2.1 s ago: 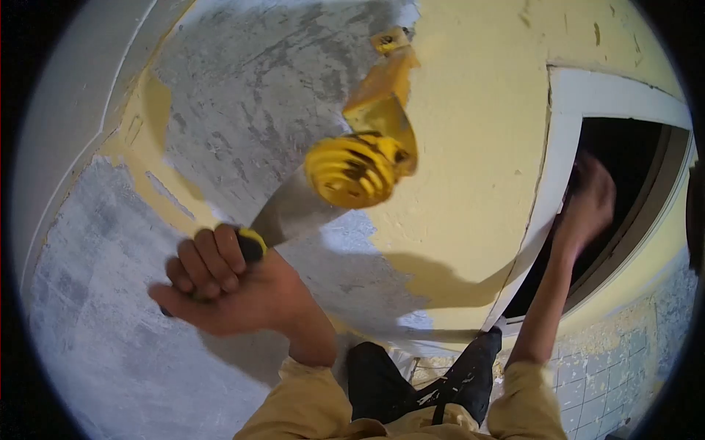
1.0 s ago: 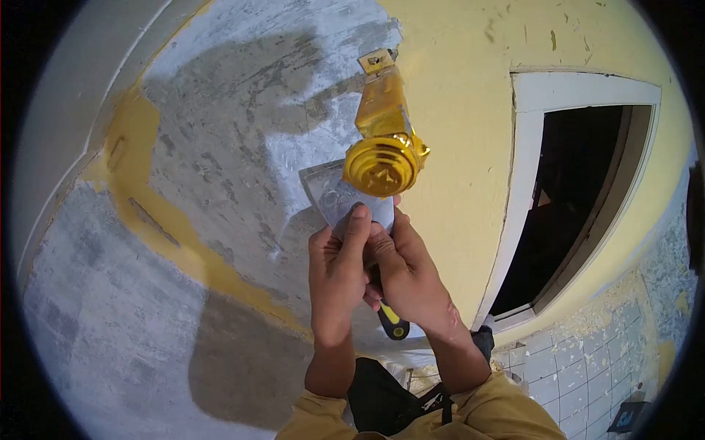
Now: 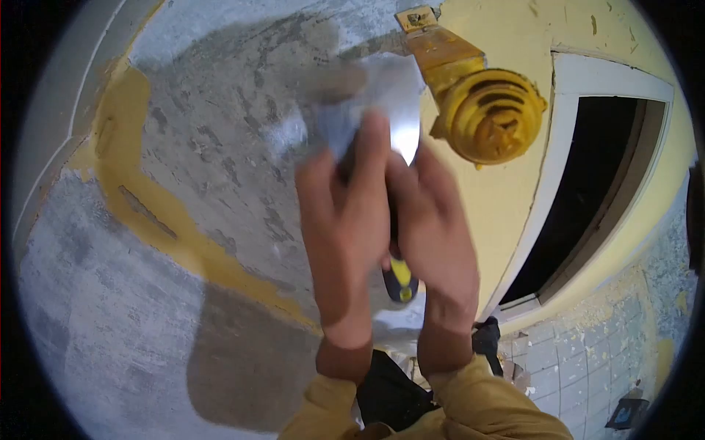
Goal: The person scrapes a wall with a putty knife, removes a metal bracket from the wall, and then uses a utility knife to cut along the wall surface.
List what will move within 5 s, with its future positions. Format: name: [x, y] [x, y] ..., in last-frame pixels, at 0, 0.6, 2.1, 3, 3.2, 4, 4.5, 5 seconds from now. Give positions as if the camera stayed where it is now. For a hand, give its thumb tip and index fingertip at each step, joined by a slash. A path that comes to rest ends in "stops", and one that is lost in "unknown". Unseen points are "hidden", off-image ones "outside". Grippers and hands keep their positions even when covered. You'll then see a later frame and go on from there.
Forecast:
putty knife with black and yellow handle: [377, 165] [385, 223] [455, 238] [487, 209] [487, 198] [483, 193] [455, 282] [460, 306]
gold metal curtain rod bracket: [465, 82] [465, 82] [465, 82] [465, 82] [465, 82] [465, 82] [383, 81] [460, 162]
left hand: [382, 114]/[385, 164] [387, 178]/[405, 189] [460, 185]/[472, 192] [475, 137]/[510, 154] [468, 133]/[507, 157] [492, 47]/outside [588, 22]/[525, 47] [671, 218]/[541, 194]
right hand: [395, 153]/[373, 146] [404, 214]/[380, 207] [460, 244]/[430, 263] [499, 200]/[465, 223] [495, 197]/[462, 217] [488, 193]/[460, 216] [463, 285]/[444, 300] [461, 306]/[449, 322]

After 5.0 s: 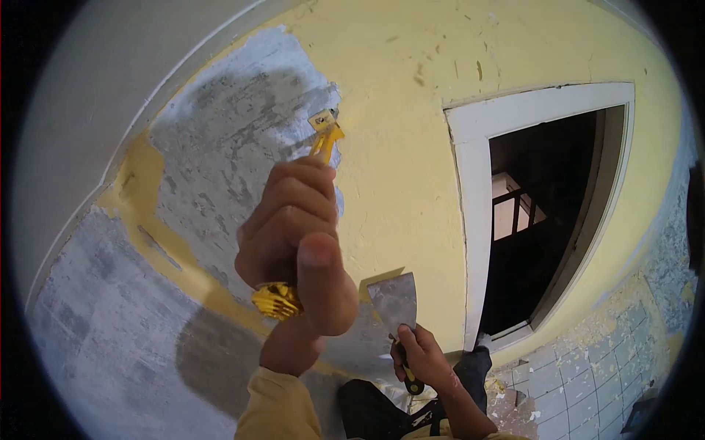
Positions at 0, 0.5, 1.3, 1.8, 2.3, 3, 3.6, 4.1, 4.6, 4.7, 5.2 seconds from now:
gold metal curtain rod bracket: [297, 225] [305, 196] [273, 236] [286, 207] [302, 177] [307, 182] [349, 164] [396, 116] [387, 131] [378, 160] [317, 204]
left hand: [327, 244]/[330, 238] [345, 155]/[327, 191] [313, 221]/[310, 209] [257, 382]/[181, 254] [259, 235]/[238, 114] [362, 131]/[332, 166] [368, 137]/[350, 153] [359, 97]/[365, 118] [354, 105]/[360, 130] [349, 119]/[353, 142] [332, 198]/[305, 192]

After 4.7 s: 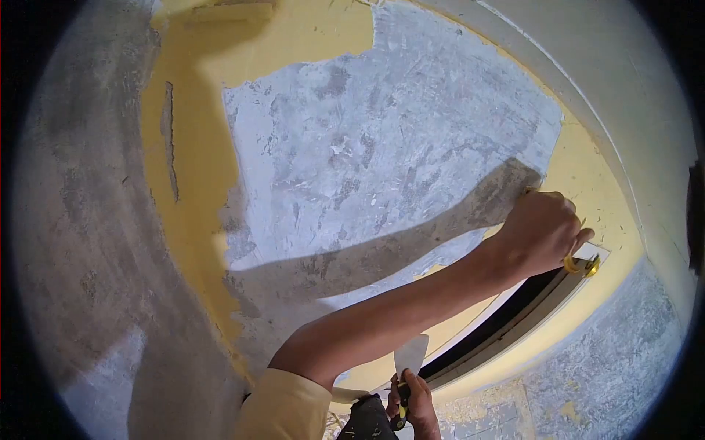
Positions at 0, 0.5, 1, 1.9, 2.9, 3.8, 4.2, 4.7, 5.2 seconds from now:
putty knife with black and yellow handle: [407, 374] [407, 376] [407, 372] [408, 368] [409, 371] [409, 360] [333, 384] [307, 435] [309, 429]
gold metal curtain rod bracket: [575, 260] [537, 262] [580, 170] [607, 184] [554, 279] [553, 238] [553, 238] [552, 201] [557, 200]
left hand: [582, 233]/[559, 236] [574, 273]/[536, 250] [600, 173]/[571, 191] [566, 185]/[550, 193] [555, 271]/[546, 254] [413, 378]/[415, 343] [329, 381]/[350, 383] [318, 434]/outside [320, 434]/outside
right hand: [411, 371]/[395, 382] [412, 370]/[395, 381] [410, 369]/[395, 379] [411, 366]/[396, 379] [411, 369]/[396, 382] [412, 371]/[392, 371] [429, 380]/[443, 362] [556, 207]/[567, 212] [561, 205]/[564, 199]

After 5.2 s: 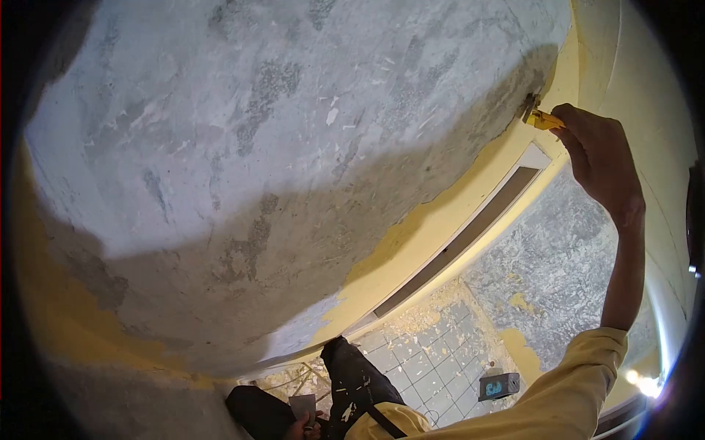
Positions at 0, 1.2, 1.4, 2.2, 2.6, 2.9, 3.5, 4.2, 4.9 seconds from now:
gold metal curtain rod bracket: [553, 122] [551, 126] [549, 125] [537, 128] [550, 130] [563, 146] [553, 126] [549, 119] [556, 117]
left hand: [318, 415]/[328, 419] [310, 420]/[310, 428] [333, 433]/[323, 439] [306, 414]/[305, 427] [305, 413]/[308, 424] [307, 411]/[306, 421] [307, 413]/[317, 415] stops
right hand: [555, 128]/[557, 121] [551, 127]/[552, 121] [547, 129]/[549, 127] [531, 133]/[521, 144] [548, 136]/[525, 157] [571, 136]/[561, 166] [541, 134]/[557, 135] [533, 126]/[540, 101] [550, 134]/[562, 99]

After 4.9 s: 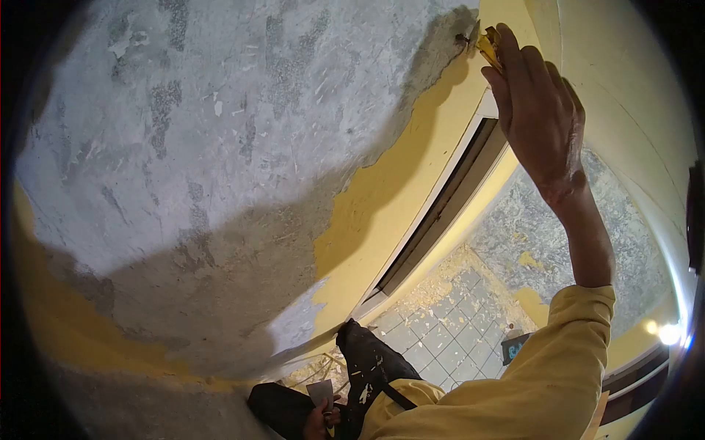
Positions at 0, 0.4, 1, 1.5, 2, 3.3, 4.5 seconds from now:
gold metal curtain rod bracket: [490, 51] [496, 42] [493, 54] [493, 58] [489, 61] hidden [498, 69]
right hand: [491, 71]/[494, 32] [503, 63]/[523, 70] [490, 69]/[501, 92] [480, 69]/[480, 96] [474, 75]/[480, 98] [507, 35]/[525, 23] [510, 87]/[520, 83]

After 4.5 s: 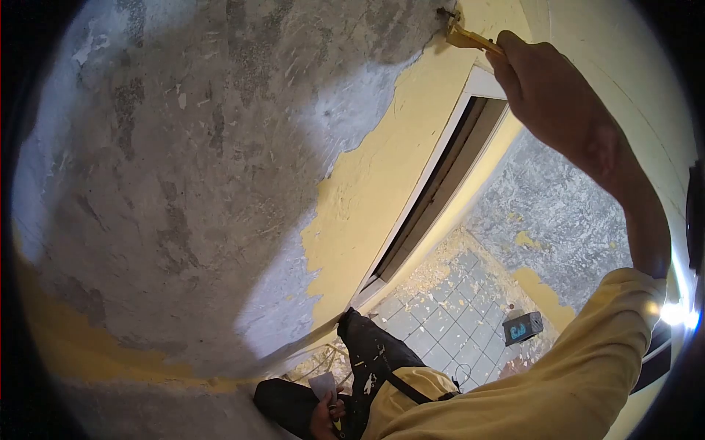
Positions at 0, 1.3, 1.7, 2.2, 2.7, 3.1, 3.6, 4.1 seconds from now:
gold metal curtain rod bracket: [483, 43] [483, 60] [475, 60] [487, 45] [484, 53] [483, 56] [484, 53] [489, 50]
right hand: [496, 61]/[506, 57] [481, 79]/[495, 91] [466, 85]/[485, 96] [494, 52]/[505, 51] [489, 67]/[499, 78] [472, 73]/[487, 104] [486, 70]/[495, 71] [475, 60]/[474, 70]

